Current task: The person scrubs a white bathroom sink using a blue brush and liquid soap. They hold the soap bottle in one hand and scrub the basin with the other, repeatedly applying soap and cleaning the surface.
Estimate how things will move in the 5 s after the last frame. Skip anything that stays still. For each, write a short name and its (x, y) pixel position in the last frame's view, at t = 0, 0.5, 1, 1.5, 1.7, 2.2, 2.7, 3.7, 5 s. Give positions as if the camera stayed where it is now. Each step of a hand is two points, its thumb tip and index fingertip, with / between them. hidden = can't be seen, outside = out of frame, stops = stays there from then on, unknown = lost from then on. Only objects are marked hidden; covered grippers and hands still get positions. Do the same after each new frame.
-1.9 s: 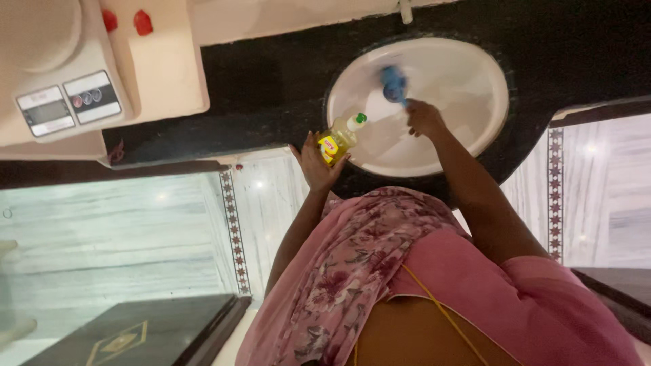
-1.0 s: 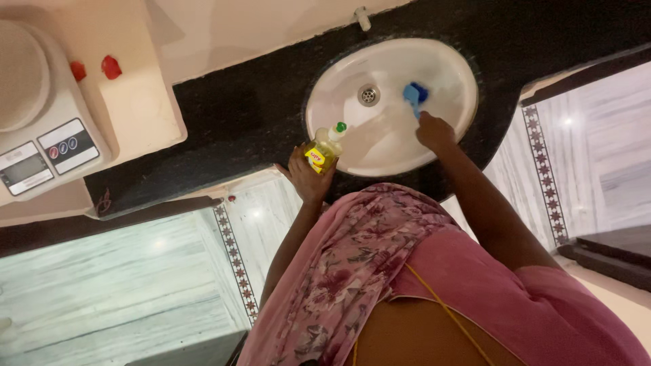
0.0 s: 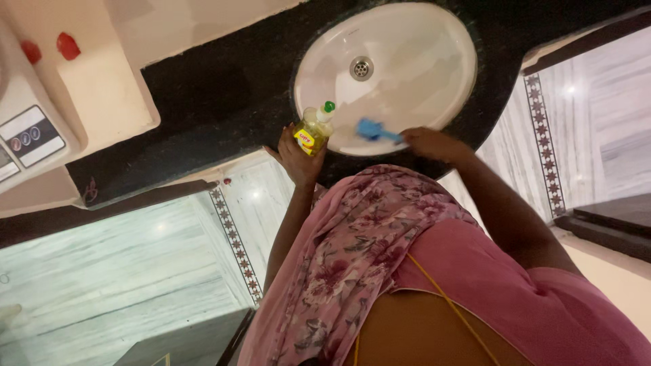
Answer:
blue scrub brush: (376, 132) (398, 140) (376, 142) (399, 141) (344, 128) (361, 143) (335, 55) (350, 48) (323, 103)
yellow liquid soap bottle: (313, 130) (314, 129) (303, 132) (302, 132) (301, 133) (300, 136) (300, 137) (310, 134) (311, 133)
right hand: (409, 140)/(403, 143) (431, 155)/(424, 155) (411, 163)/(400, 149) (438, 140)/(434, 146) (378, 132)/(379, 138) (408, 141)/(400, 140) (363, 92)/(357, 81) (366, 95)/(360, 82) (356, 104)/(370, 115)

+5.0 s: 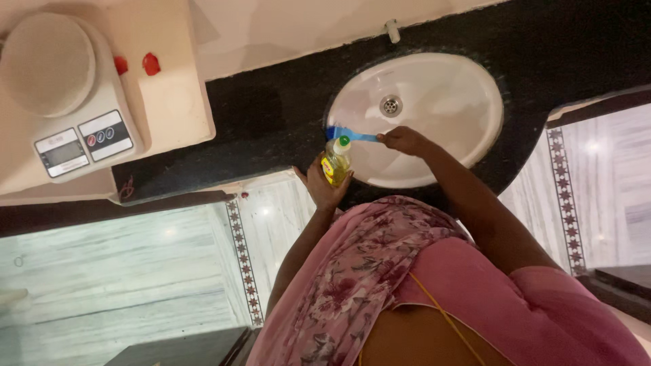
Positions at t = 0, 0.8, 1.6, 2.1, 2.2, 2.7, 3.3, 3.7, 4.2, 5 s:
blue scrub brush: (348, 134) (416, 96) (367, 134) (423, 127) (383, 150) (439, 141) (475, 132) (432, 134) (429, 104) (425, 100)
right hand: (379, 139)/(391, 149) (419, 112)/(416, 133) (381, 151)/(382, 154) (422, 146)/(437, 153) (397, 163)/(411, 172) (455, 165)/(450, 155) (497, 149)/(504, 165) (437, 155)/(445, 161) (427, 130)/(436, 136) (432, 121)/(437, 114)

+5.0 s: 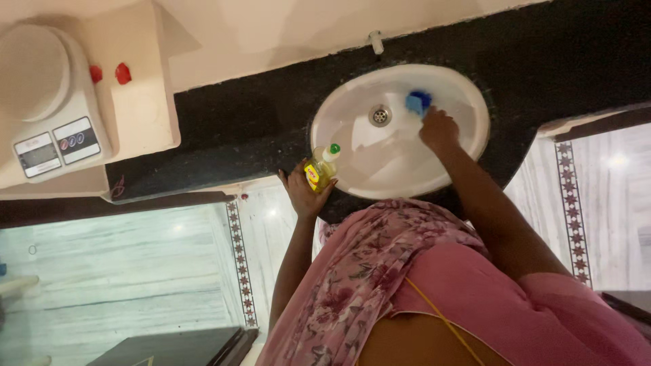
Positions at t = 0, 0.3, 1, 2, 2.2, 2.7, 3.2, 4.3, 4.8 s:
blue scrub brush: (418, 105) (375, 118) (394, 151) (357, 137) (417, 104) (345, 152) (429, 129) (386, 174) (400, 175)
right hand: (424, 126)/(430, 120) (384, 141)/(382, 137) (403, 168)/(406, 167) (382, 151)/(375, 148) (421, 129)/(423, 124) (365, 167)/(362, 164) (423, 151)/(426, 155) (401, 184)/(408, 186) (424, 197)/(428, 195)

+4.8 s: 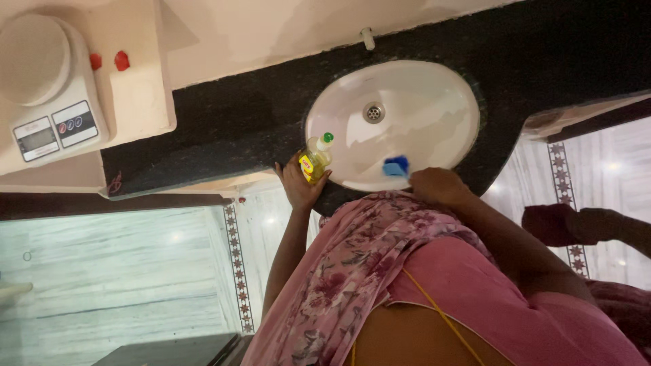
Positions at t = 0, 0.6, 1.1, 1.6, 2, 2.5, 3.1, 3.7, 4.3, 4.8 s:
blue scrub brush: (397, 169) (414, 152) (401, 165) (399, 147) (428, 125) (416, 109) (367, 122) (417, 133) (411, 129) (426, 123)
yellow liquid soap bottle: (315, 160) (314, 155) (315, 156) (316, 151) (314, 146) (311, 145) (309, 144) (315, 167) (320, 167) (322, 151)
left hand: (330, 171)/(299, 152) (330, 168)/(299, 151) (331, 170)/(301, 151) (333, 165)/(301, 147) (330, 161)/(299, 143) (328, 160)/(299, 142) (327, 159)/(297, 141) (332, 179)/(302, 164) (335, 179)/(304, 165) (338, 165)/(309, 146)
right hand: (420, 190)/(425, 188) (428, 177)/(432, 176) (417, 193)/(419, 189) (408, 164)/(411, 153) (424, 149)/(428, 153) (417, 120)/(421, 126) (381, 129)/(381, 129) (425, 157)/(424, 146) (420, 156)/(424, 138) (438, 150)/(441, 135)

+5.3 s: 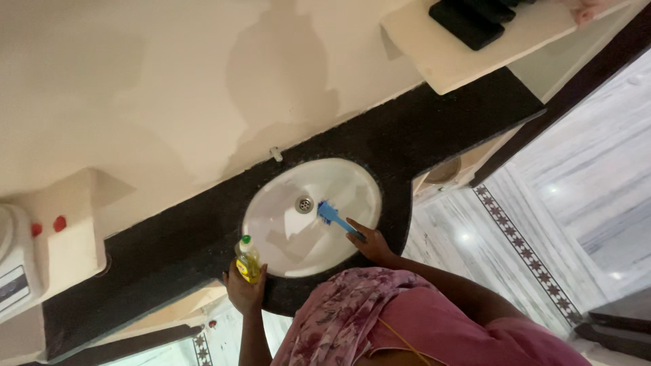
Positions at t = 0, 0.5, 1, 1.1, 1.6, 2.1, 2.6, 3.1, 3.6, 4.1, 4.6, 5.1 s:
blue scrub brush: (334, 217) (331, 221) (333, 219) (333, 219) (335, 221) (344, 221) (358, 216) (316, 204) (281, 233) (323, 189) (325, 190) (367, 199)
yellow liquid soap bottle: (247, 260) (245, 263) (246, 262) (247, 262) (248, 264) (250, 262) (253, 254) (263, 257) (262, 262) stops
left hand: (266, 265)/(237, 258) (264, 267)/(234, 260) (265, 266)/(235, 259) (266, 266)/(236, 260) (267, 268)/(237, 262) (269, 267)/(242, 260) (272, 260)/(243, 252) (279, 261)/(249, 250) (274, 264)/(242, 257) stops
right hand: (349, 236)/(349, 218) (348, 240)/(347, 221) (349, 238)/(348, 220) (349, 238)/(348, 220) (350, 239)/(349, 222) (356, 240)/(355, 221) (365, 237)/(374, 237) (327, 217)/(329, 216) (303, 241)/(311, 244) (332, 213)/(334, 211) (341, 205)/(343, 205) (383, 218)/(386, 218)

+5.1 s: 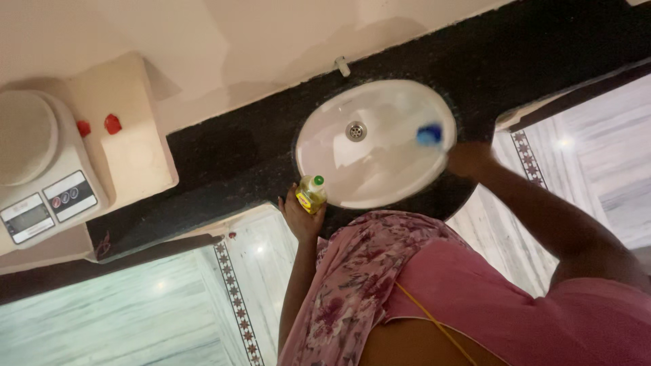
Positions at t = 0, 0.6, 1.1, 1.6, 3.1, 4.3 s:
blue scrub brush: (430, 137) (320, 128) (405, 98) (327, 127) (323, 155) (388, 107)
right hand: (446, 160)/(447, 161) (352, 160)/(351, 154) (405, 133)/(406, 139) (357, 153)/(354, 150) (355, 165)/(359, 165) (406, 111)/(405, 110)

